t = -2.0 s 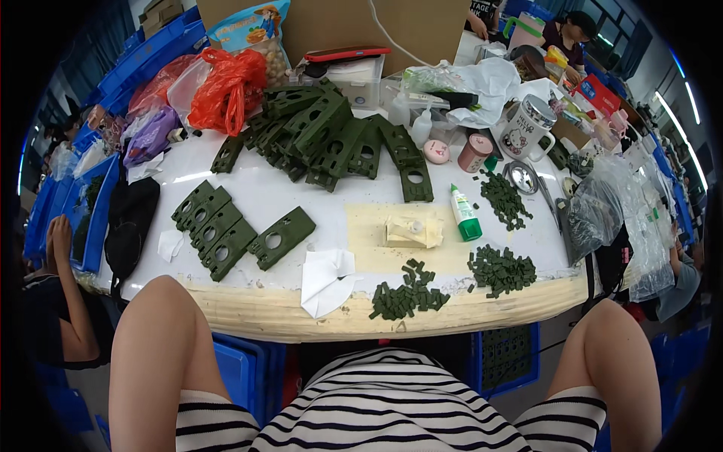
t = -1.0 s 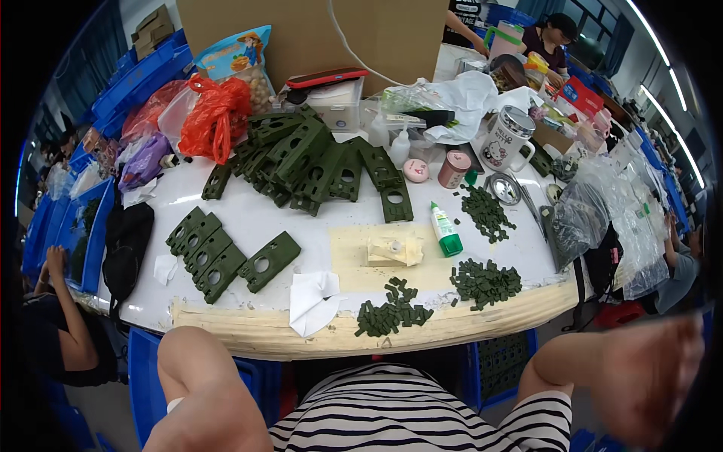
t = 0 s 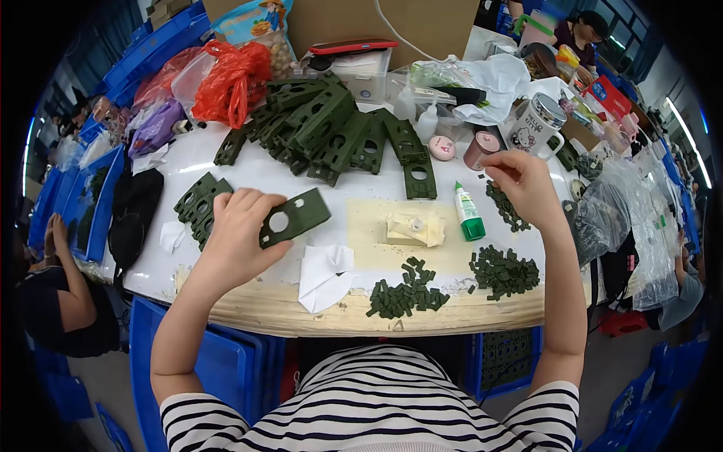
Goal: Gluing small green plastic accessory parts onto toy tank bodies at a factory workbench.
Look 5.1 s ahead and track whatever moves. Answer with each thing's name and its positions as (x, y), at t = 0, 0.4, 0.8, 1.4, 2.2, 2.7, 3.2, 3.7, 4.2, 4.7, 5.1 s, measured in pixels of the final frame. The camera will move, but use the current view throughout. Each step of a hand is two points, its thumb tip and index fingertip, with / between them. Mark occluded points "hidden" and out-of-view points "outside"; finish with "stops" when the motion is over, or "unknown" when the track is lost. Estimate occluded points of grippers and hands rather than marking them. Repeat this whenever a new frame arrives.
green toy tank body: (291, 219) (376, 154) (363, 193) (375, 196) (367, 208) (384, 212) (392, 229) (393, 230) (394, 230) (394, 234) (394, 227)
small green plastic hatch: (482, 166) (466, 171) (444, 178) (440, 180) (447, 179) (424, 187) (413, 200) (408, 200) (407, 200) (408, 203) hidden
left hand: (284, 244)/(284, 197) (364, 183)/(359, 127) (347, 211)/(341, 159) (352, 214)/(351, 162) (349, 223)/(344, 167) (361, 228)/(357, 174) (373, 242)/(370, 193) (375, 243)/(372, 194) (375, 243)/(373, 198) (376, 246)/(372, 201) (374, 242)/(368, 191)
right hand: (491, 175)/(486, 167) (472, 142)/(469, 136) (451, 174)/(443, 168) (448, 179)/(439, 169) (452, 183)/(446, 171) (431, 196)/(429, 186) (416, 209)/(420, 202) (413, 209)/(417, 203) (413, 208)/(420, 204) (416, 209)/(426, 209) (422, 204)/(417, 190)

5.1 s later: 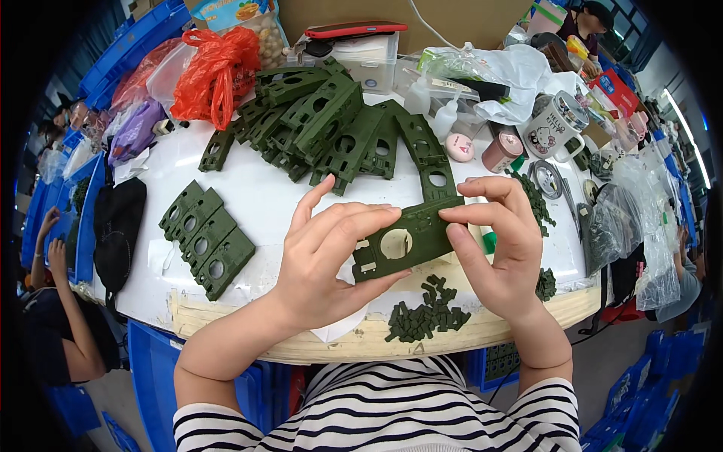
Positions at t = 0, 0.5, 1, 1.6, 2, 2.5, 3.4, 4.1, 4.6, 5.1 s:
green toy tank body: (408, 238) (363, 174) (366, 174) (334, 139) (329, 138) (340, 144) (357, 162) (363, 180) (379, 236) (404, 263)
small green plastic piece: hidden hidden hidden (344, 291) (346, 291) hidden hidden (444, 219) (476, 200) (455, 227)
white paper tissue: (339, 325) (339, 325) (339, 325) (317, 316) (319, 316) (342, 317) stops
left hand: (395, 270)/(392, 217) (359, 211)/(330, 152) (359, 207)/(334, 153) (336, 172)/(300, 125) (338, 170)/(297, 127) (342, 175)/(309, 129) (357, 195)/(328, 140) (367, 219)/(334, 154) (358, 234)/(364, 164) (385, 248)/(398, 187)
right hand: (454, 231)/(451, 216) (417, 307)/(419, 293) (395, 304)/(390, 296) (353, 274)/(351, 266) (361, 295)/(360, 289) (377, 292)/(375, 287) (386, 305)/(385, 297) (457, 223)/(442, 205) (483, 201)/(474, 194) (462, 228)/(454, 221)

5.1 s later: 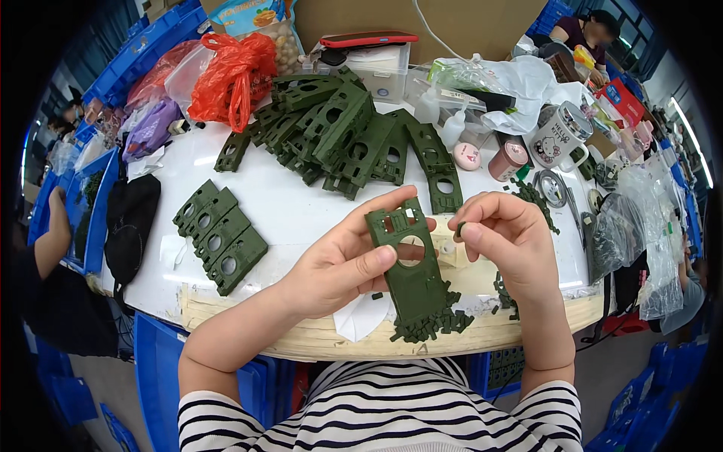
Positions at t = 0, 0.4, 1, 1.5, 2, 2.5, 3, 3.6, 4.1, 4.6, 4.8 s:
green toy tank body: (411, 262) (415, 268) (413, 266) (411, 265) (413, 268) (400, 285) (409, 258) (372, 230) (373, 225) (367, 206) (357, 194)
small green plastic piece: (460, 229) (419, 247) (410, 249) (409, 247) (412, 246) hidden hidden hidden hidden hidden hidden
small green plastic piece: hidden hidden hidden hidden hidden hidden hidden hidden hidden (491, 243) (449, 218)
left hand: (394, 246)/(408, 191) (410, 276)/(414, 202) (410, 279)/(412, 202) (411, 279)/(412, 202) (414, 282)/(418, 205) (389, 242)/(425, 216) (394, 258)/(419, 201) (394, 265)/(395, 178) (389, 256)/(389, 179) (378, 229)/(380, 163) (366, 214)/(369, 157)
right hand: (466, 230)/(459, 224) (426, 258)/(432, 249) (418, 258)/(423, 249) (415, 257)/(424, 249) (423, 255)/(434, 249) (444, 280)/(440, 204) (450, 291)/(462, 200) (505, 275)/(512, 273) (501, 279)/(507, 280) (497, 248)/(508, 248) (464, 227)/(466, 220)

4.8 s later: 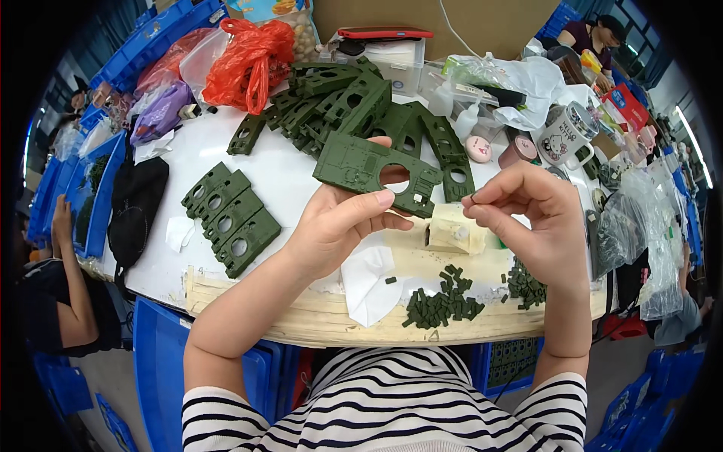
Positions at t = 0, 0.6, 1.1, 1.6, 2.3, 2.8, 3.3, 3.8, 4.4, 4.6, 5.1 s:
green toy tank body: (378, 175) (385, 180) (395, 192) (396, 195) (395, 194) (386, 184) (385, 185) (386, 187) (394, 195) (396, 205) (399, 214)
small green plastic piece: (468, 200) (449, 212) (439, 229) (434, 232) (432, 232) (427, 215) hidden hidden hidden hidden hidden
left hand: (389, 193)/(389, 141) (391, 202)/(391, 152) (403, 214)/(405, 164) (406, 219)/(409, 168) (407, 219)/(407, 167) (394, 206)/(399, 156) (395, 211)/(396, 155) (396, 214)/(395, 156) (393, 208)/(409, 169) (396, 219)/(408, 180) (396, 239)/(410, 197)
right hand: (482, 209)/(484, 203) (457, 215)/(452, 210) (450, 234)/(454, 225) (444, 238)/(450, 232) (442, 237)/(450, 230) (439, 240)/(441, 214) (437, 240)/(437, 217) (438, 240)/(436, 219) (469, 217)/(481, 200) (469, 210)/(478, 200) (459, 211)/(464, 202)

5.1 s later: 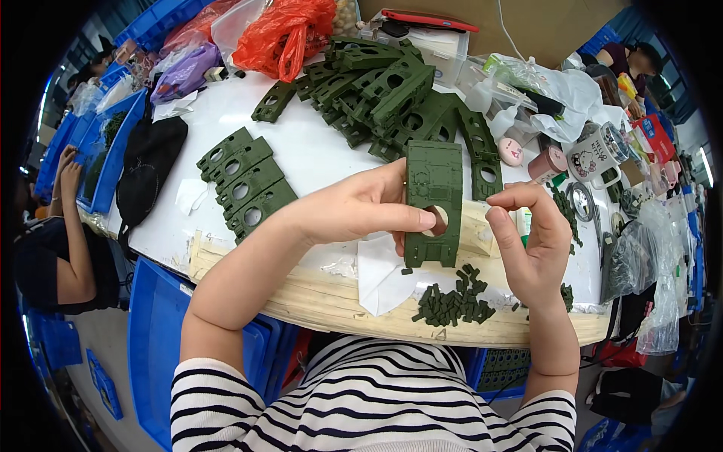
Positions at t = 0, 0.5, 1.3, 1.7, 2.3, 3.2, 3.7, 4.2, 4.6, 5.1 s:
green toy tank body: (433, 205) (357, 216) (360, 205) stops
green toy tank body: (262, 208) (262, 208) (262, 208) (260, 215) (496, 210) (441, 184) (436, 182) (437, 195) (438, 203) (441, 218)
small green plastic hatch: hidden hidden hidden hidden hidden hidden (557, 181) (487, 207) (481, 213) (479, 215)
left hand: (424, 229)/(441, 188) (348, 230)/(357, 206) (346, 186)/(334, 167) (262, 243)/(248, 226) (422, 244)/(435, 134) (421, 211)/(423, 156) (429, 216)/(428, 155) (435, 237)/(433, 166) (437, 243)/(439, 176) (437, 265)/(443, 195)
right hand: (492, 211)/(499, 203) (495, 215)/(500, 212) (502, 212)/(505, 210) (524, 207)/(525, 203) (481, 249)/(519, 183) (551, 206)/(560, 207) (555, 188)/(560, 189) (496, 210)/(487, 203) (492, 211)/(481, 210) (484, 224)/(483, 218)

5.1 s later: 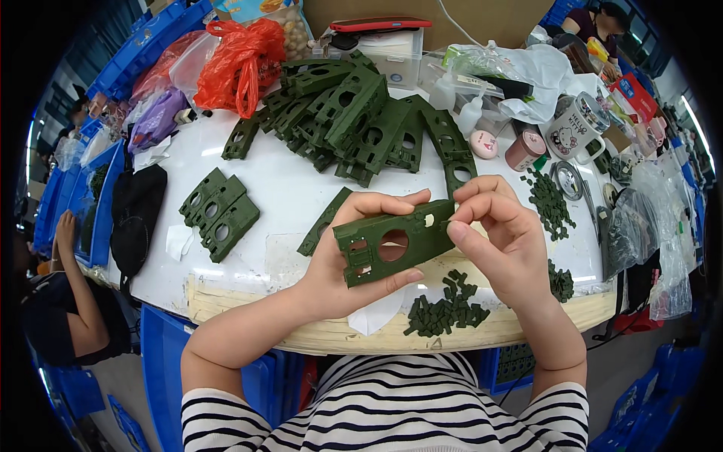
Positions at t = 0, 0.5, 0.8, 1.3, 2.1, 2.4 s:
green toy tank body: (396, 241) (399, 249) (399, 251) (398, 253) (346, 167) (351, 168)
small green plastic hatch: (448, 223) (438, 228) (436, 228) (434, 228) hidden hidden
left hand: (414, 280)/(406, 210) (418, 283)/(417, 219) (420, 283)/(418, 221) (418, 284)/(413, 223) (355, 190)/(347, 131) (358, 193)/(356, 129)
right hand: (455, 232)/(454, 226) (445, 238)/(447, 232) (444, 237)/(446, 232) (441, 237)/(449, 234) (438, 283)/(442, 276) (414, 294)/(413, 286)

